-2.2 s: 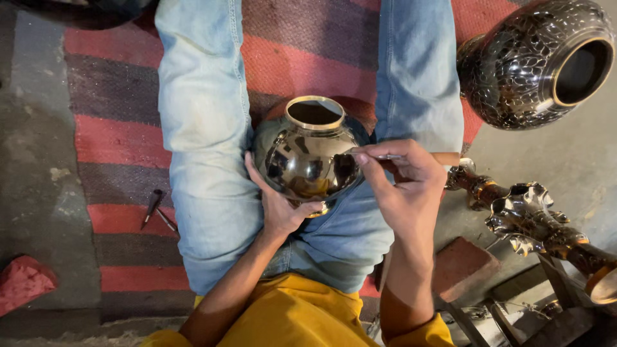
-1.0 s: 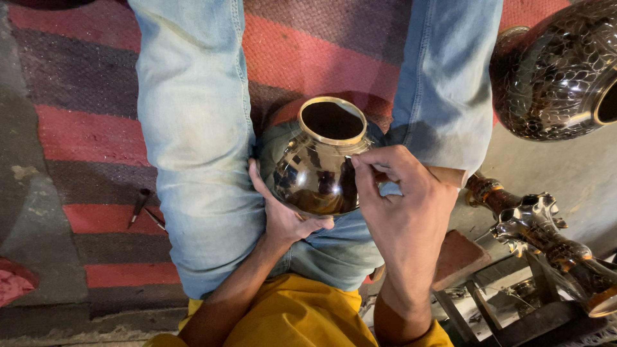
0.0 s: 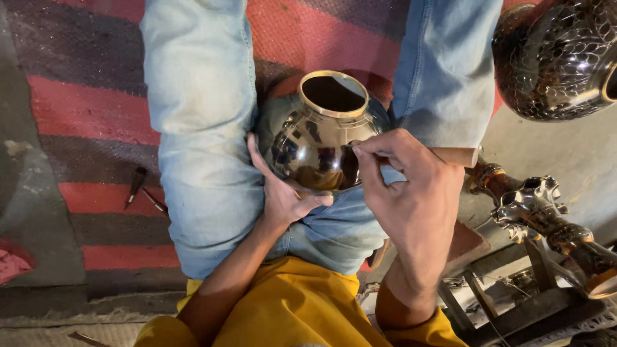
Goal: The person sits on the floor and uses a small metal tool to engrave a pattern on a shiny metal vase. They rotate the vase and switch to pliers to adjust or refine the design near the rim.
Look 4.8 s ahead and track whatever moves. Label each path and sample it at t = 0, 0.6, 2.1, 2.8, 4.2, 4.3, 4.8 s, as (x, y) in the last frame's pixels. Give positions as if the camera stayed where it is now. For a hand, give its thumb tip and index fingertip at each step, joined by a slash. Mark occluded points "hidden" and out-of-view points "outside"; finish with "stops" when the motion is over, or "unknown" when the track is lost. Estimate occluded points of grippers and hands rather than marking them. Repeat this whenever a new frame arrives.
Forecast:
small shiny dark metal vase with gold rim: (323, 140) (357, 143) (410, 119) (432, 103) (415, 116) stops
wooden-handled metal engraving tool: (413, 150) (453, 173) (513, 188) (556, 96) (560, 142) (561, 144) (552, 163)
left hand: (332, 198)/(247, 131) (369, 197)/(279, 125) (426, 179)/(316, 89) (431, 186)/(386, 116) (428, 203)/(358, 121) (427, 202)/(357, 120) (432, 205)/(359, 120)
right hand: (363, 150)/(369, 146) (405, 168)/(410, 164) (458, 163)/(469, 167) (523, 80)/(540, 82) (498, 131)/(507, 125) (496, 134)/(506, 131) (489, 147)/(502, 145)

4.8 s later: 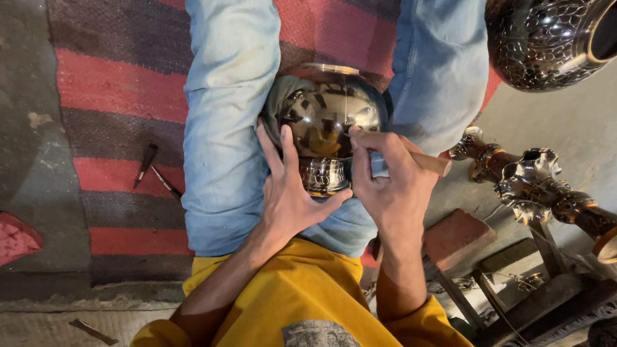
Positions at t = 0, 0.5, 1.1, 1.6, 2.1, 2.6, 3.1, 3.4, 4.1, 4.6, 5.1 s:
small shiny dark metal vase with gold rim: (326, 123) (328, 129) (330, 133) (333, 137) (335, 140) (337, 141) (340, 145) (340, 145) (343, 147) (352, 107) (357, 95)
wooden-handled metal engraving tool: (400, 148) (396, 165) (392, 178) (391, 192) (390, 199) (385, 204) (385, 211) (380, 215) (425, 173) (434, 151) (412, 166)
left hand: (350, 194)/(276, 124) (351, 198)/(278, 128) (350, 201)/(282, 132) (322, 202)/(289, 137) (317, 200)/(293, 141) (319, 199)/(296, 142) (320, 200)/(299, 144) (322, 198)/(300, 146) (370, 217)/(302, 151) (375, 174)/(340, 137) (370, 158)/(317, 117)
right hand: (361, 139)/(363, 136) (360, 154)/(363, 153) (359, 160)/(360, 162) (361, 169)/(362, 172) (362, 174)/(364, 181) (361, 179)/(362, 187) (360, 184)/(364, 195) (357, 189)/(361, 196) (402, 159)/(409, 160) (406, 138)/(415, 138) (382, 161)/(389, 164)

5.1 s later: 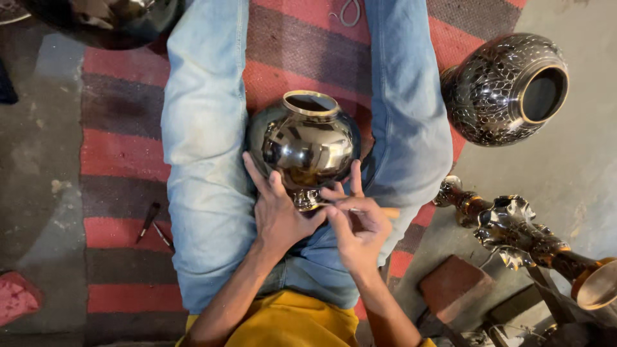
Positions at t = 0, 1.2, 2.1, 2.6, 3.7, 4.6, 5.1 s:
small shiny dark metal vase with gold rim: (305, 146) (303, 152) (303, 153) (302, 155) (304, 160) (305, 165) (303, 168)
wooden-handled metal engraving tool: (360, 208) (360, 133) (354, 134) (353, 147) (350, 189) (347, 219) (362, 212)
left hand: (328, 202)/(264, 166) (329, 205)/(254, 166) (327, 204)/(255, 165) (326, 205)/(253, 166) (325, 214)/(255, 172) (327, 219)/(255, 173) (327, 222)/(255, 175)
right hand: (332, 204)/(338, 207) (324, 130)/(332, 127) (316, 136)/(322, 133) (316, 149)/(322, 146) (317, 181)/(317, 176) (317, 204)/(315, 206) (329, 197)/(334, 200)

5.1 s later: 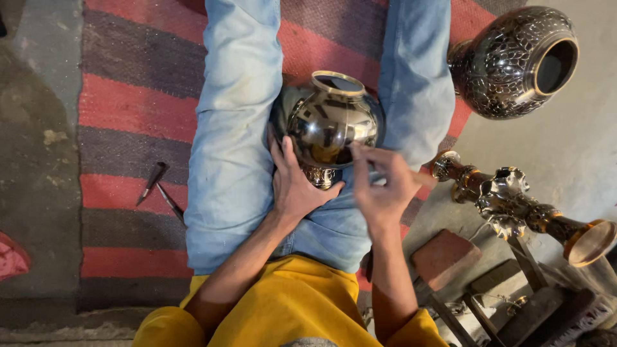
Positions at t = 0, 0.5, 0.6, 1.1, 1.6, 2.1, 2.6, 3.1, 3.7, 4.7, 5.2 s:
small shiny dark metal vase with gold rim: (327, 125) (335, 143) (335, 142) (331, 139) (330, 138) (330, 141) (331, 145) (332, 148) (331, 150) stops
wooden-handled metal engraving tool: (390, 165) (410, 152) (409, 155) (400, 152) (396, 149) (394, 158) (394, 170) (391, 182) (383, 197) (372, 212) (369, 219)
left hand: (344, 183)/(282, 128) (356, 209)/(292, 147) (356, 210)/(293, 145) (351, 206)/(294, 136) (351, 206)/(291, 137) (349, 208)/(291, 140) (350, 210)/(291, 143) (349, 211)/(292, 146) (345, 211)/(292, 149) (334, 210)/(294, 152) (309, 203)/(294, 153)
right hand: (358, 151)/(363, 153) (383, 146)/(390, 144) (380, 148)/(386, 146) (364, 139)/(370, 135) (362, 138)/(367, 137) (360, 147)/(365, 146) (361, 158)/(365, 157) (359, 166)/(362, 167) (354, 182)/(358, 182) (351, 190)/(353, 195) (349, 194)/(350, 200)

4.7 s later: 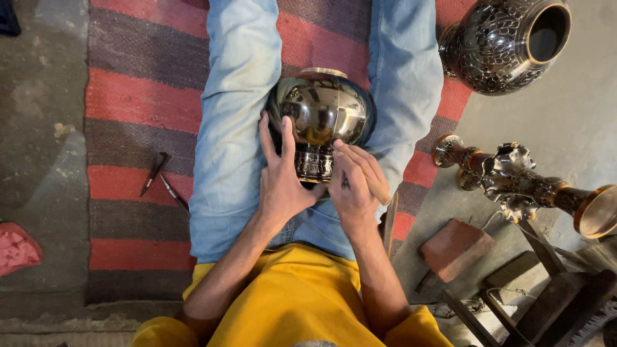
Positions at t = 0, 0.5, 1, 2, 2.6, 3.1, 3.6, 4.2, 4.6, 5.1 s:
small shiny dark metal vase with gold rim: (320, 117) (321, 120) (322, 120) (325, 113) (329, 88) (329, 83) (321, 92) (316, 94) (317, 87) (317, 89)
wooden-handled metal engraving tool: (362, 172) (360, 179) (357, 182) (405, 140) (410, 111) (398, 118) (414, 78) (387, 47) (385, 42) (385, 48)
left hand: (328, 180)/(281, 114) (303, 175)/(282, 117) (305, 175)/(284, 118) (344, 177)/(287, 110) (354, 150)/(289, 98) (350, 146)/(287, 90) (343, 151)/(278, 94) (327, 146)/(273, 88) (323, 134)/(269, 88) (322, 134)/(270, 89)
right hand: (341, 152)/(342, 154) (339, 156)/(339, 160) (337, 159)/(341, 163) (385, 126)/(402, 131) (387, 94)/(404, 105) (370, 105)/(392, 116) (387, 77)/(394, 72) (349, 46)/(358, 42) (350, 44)/(358, 42) (354, 56)/(357, 50)

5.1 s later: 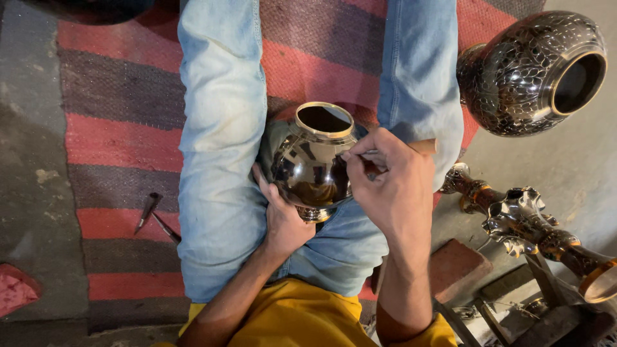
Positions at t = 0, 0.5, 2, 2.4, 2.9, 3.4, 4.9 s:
small shiny dark metal vase with gold rim: (314, 161) (315, 164) (316, 168) (317, 167) (318, 169) (320, 173) (317, 179)
wooden-handled metal engraving tool: (388, 151) (388, 162) (383, 208) (379, 217) (377, 229) (388, 226) (387, 207)
left hand: (319, 197)/(264, 178) (319, 200)/(264, 180) (319, 207)/(263, 178) (321, 208)/(264, 176) (320, 209)/(263, 179) (317, 209)/(271, 187) (304, 224)/(275, 190)
right hand: (354, 155)/(357, 151) (351, 164)/(359, 162) (349, 200)/(352, 200) (345, 202)/(348, 206) (343, 209)/(346, 215) (352, 210)/(358, 212) (345, 192)/(355, 194)

